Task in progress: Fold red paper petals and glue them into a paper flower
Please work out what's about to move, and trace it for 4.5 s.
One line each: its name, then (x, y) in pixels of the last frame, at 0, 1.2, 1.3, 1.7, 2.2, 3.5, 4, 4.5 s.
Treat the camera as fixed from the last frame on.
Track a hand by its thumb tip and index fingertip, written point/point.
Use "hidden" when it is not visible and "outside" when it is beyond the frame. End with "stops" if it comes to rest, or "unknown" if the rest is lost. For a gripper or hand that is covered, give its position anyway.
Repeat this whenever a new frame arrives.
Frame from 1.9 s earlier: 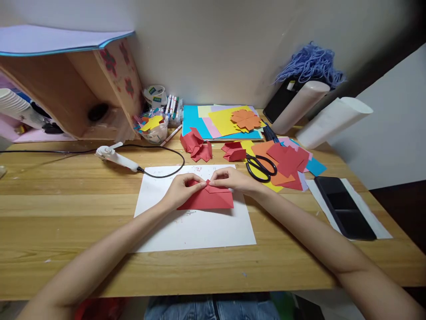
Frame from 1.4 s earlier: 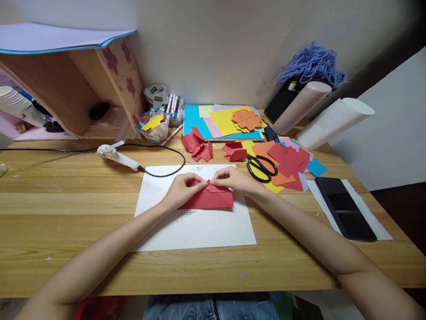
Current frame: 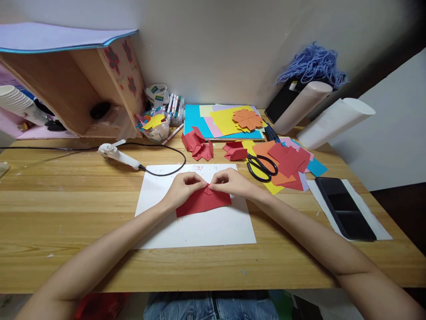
red paper petal: (206, 200) (206, 190) (208, 194) (209, 193) (208, 193) (205, 198) (204, 198) (206, 195)
left hand: (207, 183)/(206, 187) (205, 182)/(202, 173) (207, 185)/(202, 174) (206, 182)/(201, 172) (199, 175)/(198, 184) (201, 185)/(201, 189) (200, 185)/(202, 183) (203, 181)/(203, 181)
right hand: (212, 187)/(212, 192) (210, 179)/(212, 182) (209, 182)/(209, 184) (208, 182)/(208, 183) (209, 181)/(210, 183) (207, 187)/(207, 188) (206, 187)/(207, 189) (208, 183)/(209, 185)

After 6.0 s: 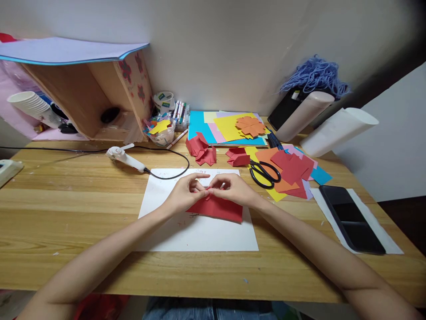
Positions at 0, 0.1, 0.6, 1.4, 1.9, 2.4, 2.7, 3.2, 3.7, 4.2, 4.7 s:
red paper petal: (216, 206) (215, 203) (211, 189) (213, 202) (209, 206) (207, 200) (206, 200) (206, 200) (206, 207) (205, 209) (214, 202)
left hand: (213, 192)/(211, 178) (211, 189)/(209, 176) (210, 190)/(207, 180) (210, 184)/(208, 190) (204, 179)/(204, 188) (206, 182)/(205, 186) (206, 183)/(205, 185) (208, 186)/(206, 185) (209, 190)/(207, 191) (208, 186)/(205, 193) (207, 185)/(208, 191)
right hand: (211, 191)/(210, 192) (210, 190)/(211, 190) (218, 176)/(214, 174) (214, 182)/(208, 180) (215, 189)/(204, 181) (218, 180)/(210, 180) (214, 181)/(213, 187) (213, 184)/(214, 188) (214, 185)/(214, 187) (212, 187)/(213, 190) (218, 180)/(220, 184)

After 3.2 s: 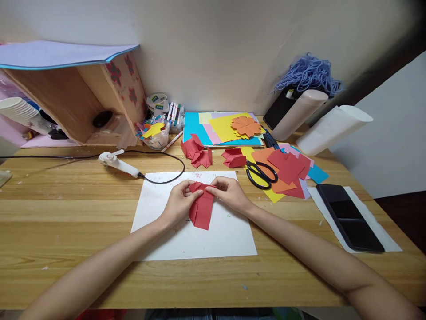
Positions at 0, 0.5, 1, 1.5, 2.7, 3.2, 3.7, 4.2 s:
red paper petal: (202, 205) (202, 212) (202, 214) (210, 207) (212, 200) (212, 203) (214, 210) (210, 207)
left hand: (204, 191)/(202, 189) (205, 194)/(203, 195) (203, 191)/(201, 197) (203, 189)/(204, 195) (201, 189)/(196, 197) (203, 190)/(201, 197) (206, 194)/(205, 200) (202, 189)/(204, 198)

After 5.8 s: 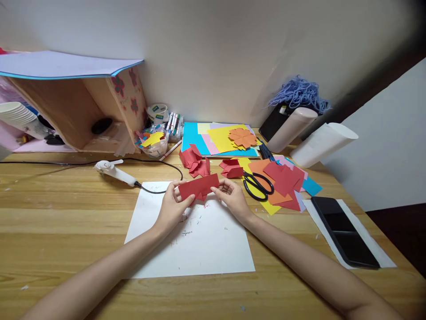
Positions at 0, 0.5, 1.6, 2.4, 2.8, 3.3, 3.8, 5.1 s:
red paper petal: (199, 188) (201, 191) (199, 201) (198, 200) (198, 200) (198, 200) (200, 207) (199, 210)
left hand: (195, 194)/(188, 184) (200, 197)/(201, 200) (198, 195)/(201, 201) (195, 192)/(199, 197) (195, 194)/(197, 203) (197, 197)/(197, 204) (201, 201)/(196, 211) (201, 202)/(194, 214)
right hand: (213, 189)/(215, 188) (212, 189)/(206, 189) (213, 198)/(201, 185) (213, 201)/(200, 189) (207, 197)/(205, 195) (207, 197)/(206, 197) (206, 200)/(209, 201) (204, 213)/(203, 212)

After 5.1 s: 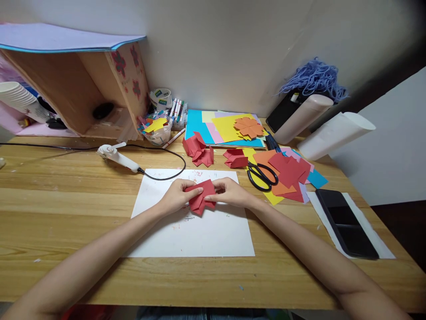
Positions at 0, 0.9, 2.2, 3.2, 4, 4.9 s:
left hand: (203, 189)/(197, 201) (204, 191)/(199, 198) (205, 192)/(199, 196) (202, 184)/(200, 191) (206, 196)/(204, 186) (210, 196)/(207, 177)
right hand: (207, 199)/(205, 199) (209, 199)/(214, 201) (212, 185)/(222, 196) (208, 190)/(210, 198) (205, 191)/(208, 190) (206, 184)/(207, 192)

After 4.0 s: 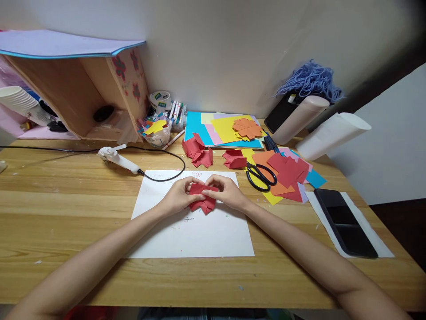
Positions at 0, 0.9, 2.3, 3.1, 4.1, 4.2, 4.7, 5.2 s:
red paper petal: (203, 198) (206, 200) (195, 194) (99, 199) (102, 204) (102, 204) (102, 204) (98, 203)
white hot glue gun: (116, 159) (116, 159) (116, 159) (109, 163) (109, 176) (109, 176) (112, 176) (112, 174)
left hand: (206, 196)/(204, 187) (209, 196)/(206, 178) (185, 194)/(188, 177) (82, 193)/(92, 191) (88, 196)/(95, 197) (88, 196)/(96, 197) (87, 196)/(95, 197) (83, 196)/(91, 197)
right hand: (205, 192)/(207, 191) (206, 185)/(206, 193) (201, 189)/(204, 194) (122, 175)/(123, 167) (121, 186)/(126, 189) stops

